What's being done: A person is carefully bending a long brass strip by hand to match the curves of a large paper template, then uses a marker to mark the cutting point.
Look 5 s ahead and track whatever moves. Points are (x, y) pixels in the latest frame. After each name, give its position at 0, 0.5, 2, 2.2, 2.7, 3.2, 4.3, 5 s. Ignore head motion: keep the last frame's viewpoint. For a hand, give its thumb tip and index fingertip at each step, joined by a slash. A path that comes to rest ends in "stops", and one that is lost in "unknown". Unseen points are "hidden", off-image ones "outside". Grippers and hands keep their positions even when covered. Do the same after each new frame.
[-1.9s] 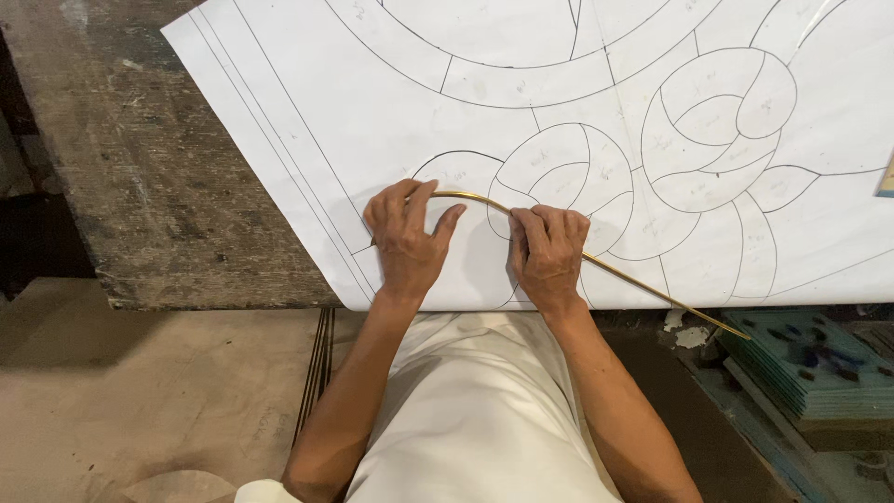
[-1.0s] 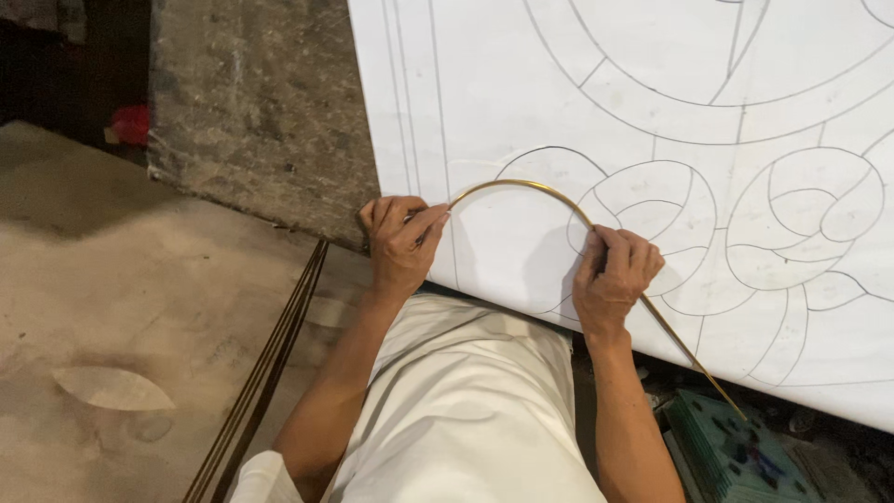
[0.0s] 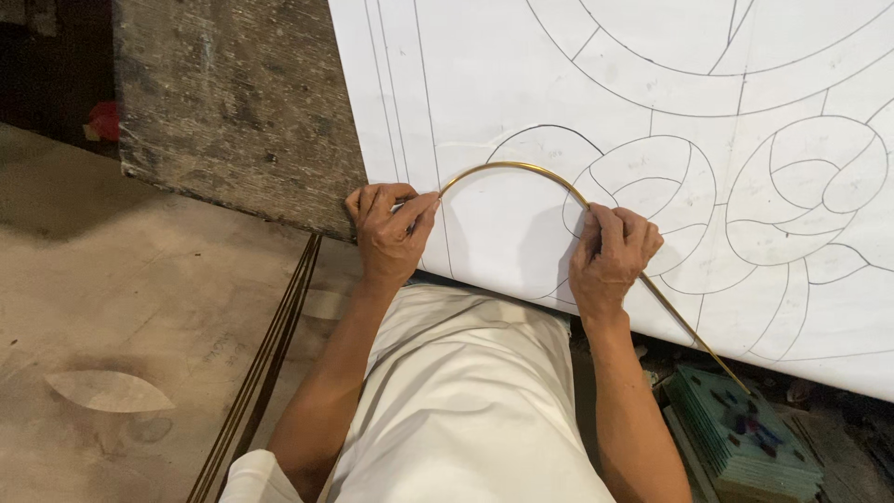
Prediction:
left hand: (440, 204)/(439, 203) (440, 203)/(440, 202) (489, 175)/(493, 163) (497, 175)/(492, 162) (525, 178)/(488, 167) (520, 173)/(482, 180) (478, 184)/(461, 170) (458, 194)/(454, 190)
right hand: (599, 216)/(592, 215) (597, 215)/(594, 212) (600, 213)/(600, 211) (598, 214)/(599, 211) (597, 216)/(597, 213) (589, 232)/(590, 229) (593, 214)/(595, 212) (595, 219)/(595, 216)

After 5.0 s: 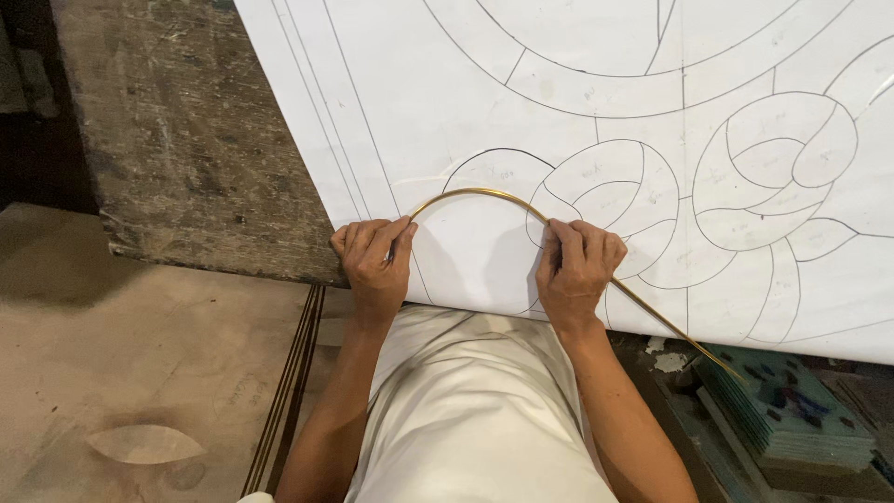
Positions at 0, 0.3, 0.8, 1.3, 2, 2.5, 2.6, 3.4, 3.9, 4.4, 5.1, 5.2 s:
long brass strip: (541, 215) (544, 218) (539, 218) (527, 219) (531, 223) (541, 221) (541, 220) (545, 221) (546, 221) (547, 218) (582, 245) (585, 254)
left hand: (415, 229)/(410, 227) (417, 230)/(412, 227) (395, 218)/(388, 204) (445, 207)/(458, 208) (449, 203)/(461, 206) (452, 205)/(467, 203) (451, 205)/(466, 203) (452, 204)/(466, 204) (452, 203)/(468, 200) (436, 207)/(482, 206) (413, 198)/(493, 200) (407, 199)/(490, 201)
right hand: (556, 232)/(554, 230) (557, 233)/(555, 231) (553, 235)/(551, 236) (552, 235)/(548, 235) (554, 238)/(548, 237) (557, 233)/(553, 234) (557, 234)/(554, 234) (558, 234)/(557, 235) (566, 236)/(554, 236) (557, 235)/(555, 236) outside outside

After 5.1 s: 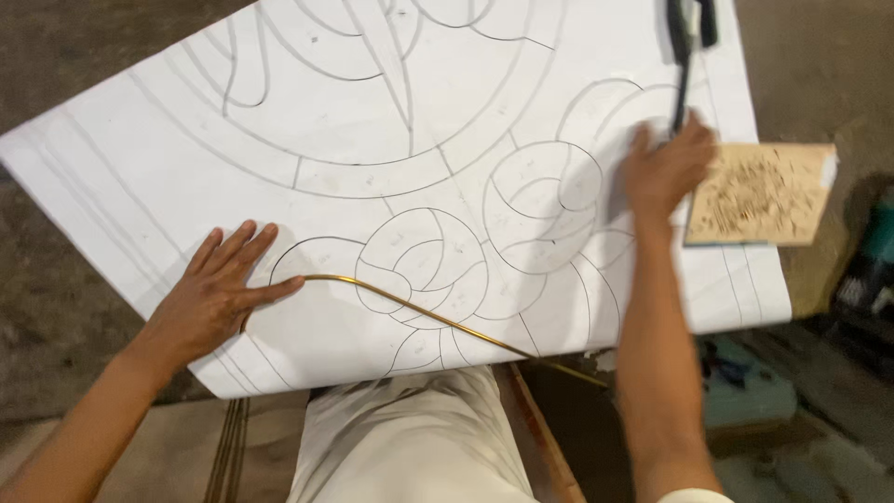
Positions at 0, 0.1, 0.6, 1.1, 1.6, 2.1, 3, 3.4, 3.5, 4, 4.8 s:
long brass strip: (408, 303) (412, 311) (354, 310) (356, 317) (356, 315) (354, 315) (361, 316) (362, 315) (362, 314) (365, 314) (368, 298)
black marker with white cap: (682, 87) (680, 82) (562, 268) (272, 348) (273, 347) (270, 347) (271, 348) (271, 348) (270, 347) (270, 349) (352, 342)
left hand: (237, 301)/(302, 289) (231, 303)/(301, 290) (250, 301)/(297, 296) (275, 308)/(302, 294) (271, 303)/(301, 295) (269, 304)/(299, 295) (272, 303)/(301, 295) (272, 302)/(301, 294) (270, 301)/(300, 294) (270, 300)/(301, 293) (274, 311)/(300, 295)
right hand: (642, 138)/(682, 124) (666, 127)/(695, 110) (513, 265)/(524, 257) (234, 355)/(235, 351) (231, 348)/(233, 349) (228, 347)/(229, 350) (231, 346)/(230, 351) (229, 349)/(232, 353) (227, 349)/(231, 352) (226, 348)/(230, 353) (301, 325)/(306, 322)

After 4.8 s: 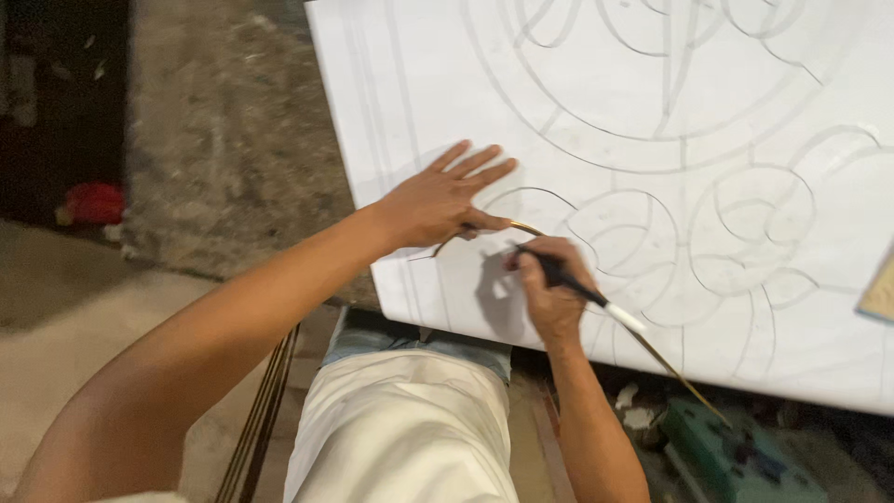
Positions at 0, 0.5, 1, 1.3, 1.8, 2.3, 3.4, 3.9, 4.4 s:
long brass strip: (580, 256) (578, 260) (585, 265) (587, 269) (587, 272) (587, 269) (598, 287) (585, 293) (603, 273)
black marker with white cap: (580, 289) (603, 286) (595, 287) (593, 286) (594, 286) (593, 286) (700, 332) outside outside
left hand: (474, 242)/(506, 234) (476, 244)/(504, 234) (477, 242)/(508, 234) (478, 242)/(506, 234) (477, 243)/(505, 234) (478, 242)/(505, 234) (490, 243)/(509, 234) (499, 225)/(509, 217) (443, 233)/(453, 226)
right hand: (527, 259)/(533, 258) (569, 258)/(577, 256) (570, 258)/(571, 257) (571, 259)/(572, 258) (573, 260)/(573, 263) (573, 258)/(574, 260) (735, 311)/(735, 294) outside (690, 323)/(703, 303)

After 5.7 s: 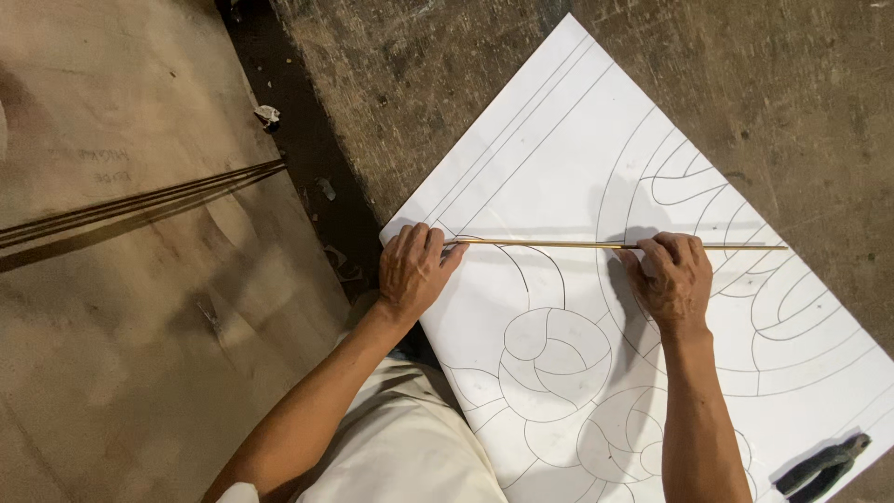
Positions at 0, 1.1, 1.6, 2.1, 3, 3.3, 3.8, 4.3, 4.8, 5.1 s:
long brass strip: (573, 245) (514, 264) (499, 253) (500, 260) (496, 244) (495, 246) (491, 245) (496, 250) (521, 287) (524, 295)
left hand: (466, 252)/(437, 255) (455, 251)/(427, 265) (454, 249)/(427, 264) (442, 266)/(418, 283) (451, 259)/(432, 251) (436, 253)/(435, 248) (434, 249)/(433, 247) (443, 250)/(439, 250) (470, 278)/(456, 288) (470, 286)/(447, 293)
right hand: (626, 253)/(641, 249) (566, 329)/(576, 349) (542, 342)/(546, 363) (548, 328)/(552, 352) (539, 328)/(547, 325) (539, 329)/(541, 324) (532, 328)/(535, 323) (539, 331)/(540, 325) (566, 355)/(566, 353) (571, 360)/(571, 357)

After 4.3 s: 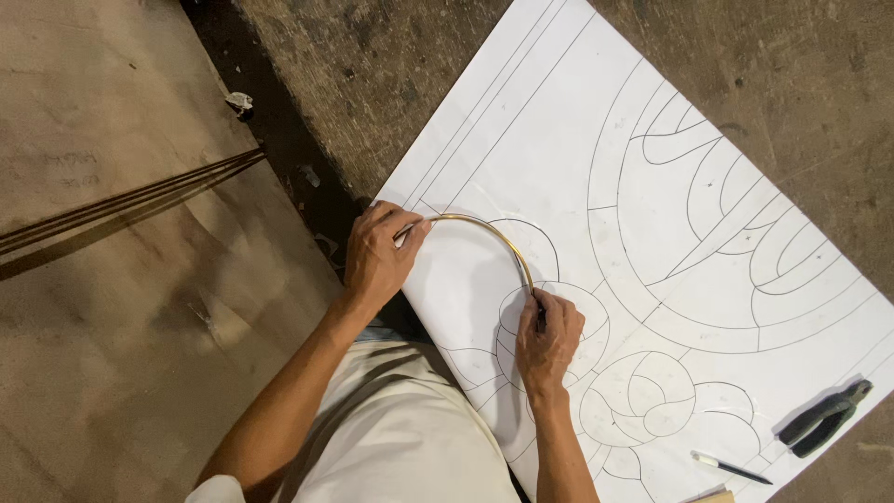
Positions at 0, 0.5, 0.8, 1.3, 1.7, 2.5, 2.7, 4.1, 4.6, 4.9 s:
long brass strip: (483, 224) (511, 261) (516, 268) (512, 251) (497, 228) (486, 221) (485, 219) (489, 227) (487, 222) (486, 219)
left hand: (427, 228)/(424, 228) (458, 255)/(444, 267) (458, 264)/(435, 273) (453, 246)/(444, 259) (420, 238)/(418, 229) (415, 231)/(415, 229) (415, 231)/(414, 228) (471, 222)/(434, 229) (464, 228)/(435, 216) (427, 228)/(418, 221)
right hand: (534, 304)/(535, 297) (563, 327)/(562, 324) (568, 331)/(568, 328) (553, 315)/(557, 309) (543, 298)/(543, 292) (533, 285)/(534, 277) (533, 286)/(534, 276) (525, 292)/(523, 282) (530, 284)/(528, 277) (530, 284)/(527, 277)

